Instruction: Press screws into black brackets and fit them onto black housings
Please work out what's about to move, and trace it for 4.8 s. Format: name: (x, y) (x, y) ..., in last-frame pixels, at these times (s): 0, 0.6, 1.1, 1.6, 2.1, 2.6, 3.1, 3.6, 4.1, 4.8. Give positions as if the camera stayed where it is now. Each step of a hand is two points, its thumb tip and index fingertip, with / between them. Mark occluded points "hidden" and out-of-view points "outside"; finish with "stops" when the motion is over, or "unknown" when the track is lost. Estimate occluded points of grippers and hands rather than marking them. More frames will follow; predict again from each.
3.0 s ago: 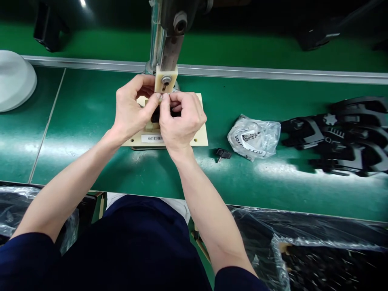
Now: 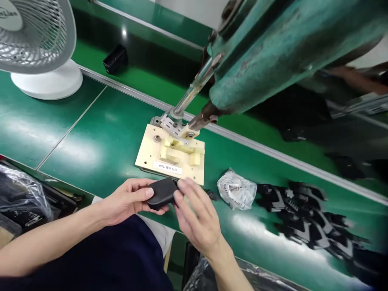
black plastic bracket: (162, 193) (178, 206) (183, 206) (186, 206) (165, 217) (145, 208) (144, 200) (143, 196) (180, 210) (150, 212)
black plastic housing: (115, 59) (115, 59) (126, 59) (134, 68) (92, 194) (133, 208) (131, 210) (129, 214) (139, 213) (130, 204)
left hand: (156, 187)/(167, 186) (140, 132)/(146, 122) (130, 62)/(121, 62) (140, 69)/(135, 73) (79, 186)/(101, 186) (135, 206)/(135, 204) (137, 206)/(134, 209) (137, 195)/(131, 210) (142, 216)/(145, 213) (132, 199)/(134, 200)
right hand: (177, 206)/(177, 193) (172, 210)/(167, 198) unknown

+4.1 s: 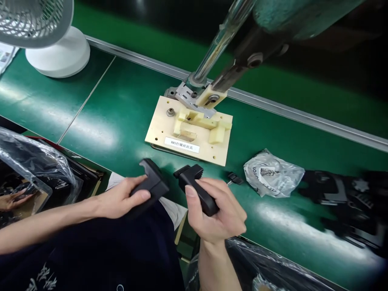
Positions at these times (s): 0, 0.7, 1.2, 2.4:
black plastic bracket: (197, 188) (163, 188) (154, 192) (150, 191)
black plastic housing: (149, 186) (139, 177) (135, 179) (140, 183)
left hand: (153, 189)/(158, 188) (142, 172)/(146, 175) (140, 178)/(142, 182) (144, 168)/(135, 180)
right hand: (184, 184)/(188, 184) (163, 194)/(164, 194) (158, 197)/(160, 198) (155, 199)/(157, 197)

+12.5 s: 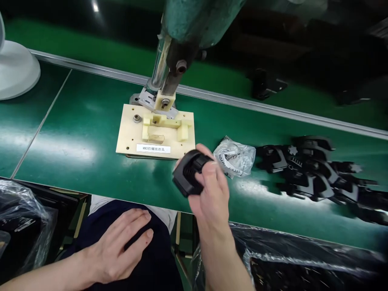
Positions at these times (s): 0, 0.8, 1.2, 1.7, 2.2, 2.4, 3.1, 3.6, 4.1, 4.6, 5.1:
black plastic bracket: (190, 172) (166, 133) stops
black ribbed pivot piece: (199, 163) (156, 134) stops
small metal screw: hidden hidden hidden hidden hidden hidden hidden (152, 188) (149, 192) (148, 182) (146, 181)
left hand: (135, 240)/(150, 237) (117, 190)/(121, 184) (126, 193)/(132, 189) (138, 190)/(145, 185) (146, 189)/(153, 183) (146, 189)/(153, 184) (151, 192)/(155, 190) (146, 190)/(157, 187) (146, 185)/(147, 190) (148, 179)/(148, 181) (146, 178)/(145, 182)
right hand: (204, 157)/(196, 144) (236, 154)/(230, 151) (231, 163)/(229, 165) (250, 164)/(246, 163) (248, 166)/(250, 161) (230, 161)/(230, 165) (216, 183)/(216, 189) (156, 186)/(155, 193) (156, 192)/(153, 197) (151, 184)/(148, 189) (148, 181)/(146, 187)

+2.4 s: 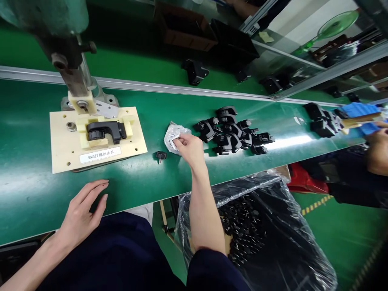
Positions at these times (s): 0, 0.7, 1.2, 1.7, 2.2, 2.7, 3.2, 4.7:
small metal screw: hidden hidden (104, 193) (102, 198) (98, 189) (95, 188) (98, 130) (88, 110)
left hand: (104, 195)/(110, 186) (108, 196)/(113, 192) (100, 197)/(109, 190) (97, 192)/(101, 197) (95, 187)/(98, 188) (94, 186)/(93, 190) (66, 149)/(64, 138) (89, 104)/(81, 94)
right hand: (175, 140)/(176, 143) (161, 165)/(163, 170) (108, 189)/(108, 196) (108, 196)/(106, 202) (101, 190)/(98, 196) (98, 187)/(97, 195) (101, 133)/(98, 139) (90, 105)/(89, 112)

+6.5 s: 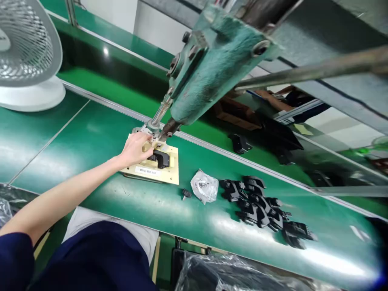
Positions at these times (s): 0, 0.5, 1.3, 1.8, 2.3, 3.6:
black plastic bracket: (160, 158) (160, 158) (154, 157) (131, 190) (126, 192) hidden
small metal screw: hidden hidden hidden (125, 186) (118, 198) hidden
left hand: (150, 146)/(152, 139) (136, 147)/(139, 136) (107, 172)/(111, 169) (121, 197)/(126, 182) (125, 205)/(122, 186) outside

